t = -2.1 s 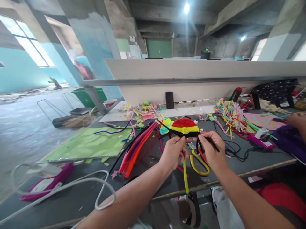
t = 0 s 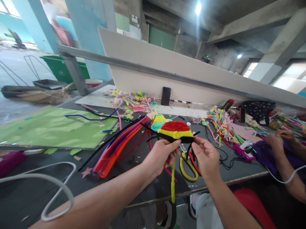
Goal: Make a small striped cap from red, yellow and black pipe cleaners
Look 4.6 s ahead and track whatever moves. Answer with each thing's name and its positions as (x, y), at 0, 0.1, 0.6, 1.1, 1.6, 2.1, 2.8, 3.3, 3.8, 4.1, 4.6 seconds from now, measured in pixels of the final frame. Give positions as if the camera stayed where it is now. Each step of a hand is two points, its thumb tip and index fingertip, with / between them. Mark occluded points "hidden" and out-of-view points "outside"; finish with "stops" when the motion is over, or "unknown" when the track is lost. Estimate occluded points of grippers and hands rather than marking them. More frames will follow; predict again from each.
red, yellow and black pipe cleaner cap: (175, 132) (175, 133) (177, 133) (177, 133) (176, 133) (176, 133) (180, 137) (185, 141) (185, 142) (185, 142) (191, 131)
left hand: (181, 140)/(179, 154) (181, 140)/(178, 154) (183, 142)/(178, 155) (182, 141)/(179, 153) (182, 141)/(178, 154) (181, 141)/(178, 154) (185, 145)/(179, 158) (186, 147)/(182, 161) (187, 148)/(183, 162) (186, 148)/(182, 162) (198, 139)/(194, 144)
right hand: (193, 143)/(193, 139) (191, 145)/(192, 138) (190, 145)/(189, 144) (192, 147)/(190, 148) (189, 149)/(190, 146) (195, 146)/(193, 145) (196, 144)/(193, 145) (198, 151)/(200, 155) (200, 154)/(201, 160) (196, 155)/(202, 161) (193, 145)/(186, 142)

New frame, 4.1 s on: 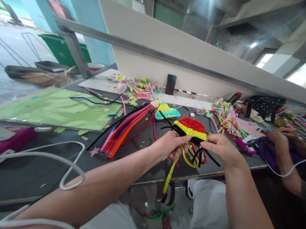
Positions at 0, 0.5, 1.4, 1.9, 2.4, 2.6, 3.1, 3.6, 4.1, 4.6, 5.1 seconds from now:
red, yellow and black pipe cleaner cap: (190, 130) (199, 119) (215, 121) (207, 122) (209, 122) (215, 122) (213, 124) (209, 123) (208, 124) (212, 125) (208, 126)
left hand: (192, 136)/(187, 150) (205, 127)/(200, 133) (200, 129)/(206, 126) (199, 136)/(198, 135) (198, 139)/(201, 137) (195, 123)/(196, 122) (194, 131)/(191, 132) (197, 140)/(203, 137) (195, 130)/(196, 135) (176, 107)/(178, 113) (188, 133)/(185, 133)
right hand: (201, 144)/(206, 150) (200, 134)/(191, 131) (213, 133)/(214, 131) (205, 137)/(204, 135) (208, 134)/(209, 139) (212, 134)/(213, 138) (214, 136)/(215, 142) (209, 135)/(210, 143) (206, 137)/(205, 143) (211, 136)/(213, 145) (207, 137)/(208, 142)

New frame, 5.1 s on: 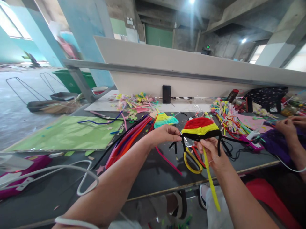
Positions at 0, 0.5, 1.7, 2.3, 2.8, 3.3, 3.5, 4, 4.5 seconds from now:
left hand: (182, 140)/(180, 140) (179, 134)/(178, 137) (179, 134)/(177, 137) (181, 135)/(180, 138) (186, 132)/(184, 135) (186, 130)/(186, 134) (185, 133)/(184, 135) (185, 132)/(184, 139) (183, 131)/(181, 139)
right hand: (202, 141)/(203, 145) (200, 140)/(202, 145) (199, 142)/(199, 139) (200, 142)/(199, 139) (201, 139)/(201, 138) (203, 138)/(203, 141) (202, 138)/(202, 141) (200, 139)/(200, 139) (199, 140)/(199, 141)

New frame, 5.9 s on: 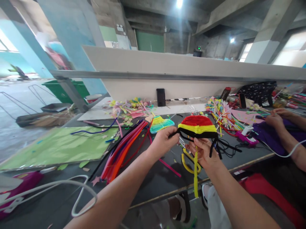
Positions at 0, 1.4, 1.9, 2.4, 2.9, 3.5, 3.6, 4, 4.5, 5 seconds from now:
red, yellow and black pipe cleaner cap: (197, 127) (192, 123) (194, 124) (192, 127) (189, 124) (194, 131) (194, 130) (192, 131) (194, 129) (195, 130)
left hand: (179, 135)/(179, 141) (177, 128)/(176, 135) (178, 130)/(178, 137) (180, 131)/(179, 138) (171, 125)/(171, 131) (176, 130)/(174, 136) (177, 132)/(173, 137) (174, 135)/(173, 139) (177, 134)/(175, 141) (175, 131)/(180, 139)
right hand: (194, 139)/(193, 140) (214, 131)/(215, 129) (184, 135)/(183, 137) (184, 138)/(184, 143) (213, 129)/(213, 126) (188, 140)/(184, 146) (188, 140)/(184, 148) (188, 139)/(183, 150) (191, 137)/(186, 146) (196, 138)/(189, 147)

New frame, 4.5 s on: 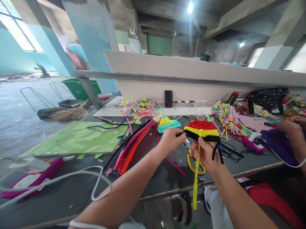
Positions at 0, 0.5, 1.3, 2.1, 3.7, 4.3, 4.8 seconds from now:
red, yellow and black pipe cleaner cap: (202, 131) (203, 131) (202, 136) (204, 131) (188, 135) (194, 123) (209, 128)
left hand: (185, 134)/(183, 141) (184, 131)/(189, 139) (186, 147)/(185, 151) (189, 138)/(185, 141) unknown
right hand: (199, 137)/(194, 146) (204, 139)/(197, 147) (203, 144)/(199, 157) (204, 137)/(198, 147) (193, 148)/(188, 149) (227, 136)/(230, 135) (198, 138)/(193, 144)

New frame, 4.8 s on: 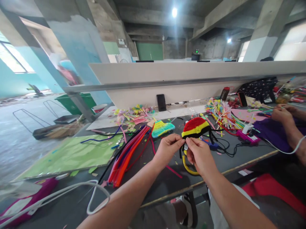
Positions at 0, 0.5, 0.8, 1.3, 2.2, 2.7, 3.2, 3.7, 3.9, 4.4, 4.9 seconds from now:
red, yellow and black pipe cleaner cap: (196, 128) (200, 126) (193, 129) (194, 130) (186, 133) (189, 138) (190, 143) (192, 141) (193, 141) (186, 131) (190, 130)
left hand: (185, 141)/(183, 144) (186, 144)/(188, 145) (180, 140)/(181, 139) (182, 141)/(181, 142) (177, 135)/(175, 138) (180, 138)/(178, 142) (183, 141)/(181, 144) (180, 137)/(182, 143) (182, 144)/(183, 143) (177, 138)/(175, 138) (178, 139)/(177, 139)
right hand: (186, 139)/(183, 146) (187, 139)/(186, 143) (184, 143)/(184, 148) (183, 146)/(183, 151) (181, 149)/(180, 150) (206, 135)/(203, 133) (202, 140)/(202, 139) (205, 137)/(205, 139) (206, 137)/(206, 138) (235, 127)/(246, 116) (191, 148)/(189, 145)

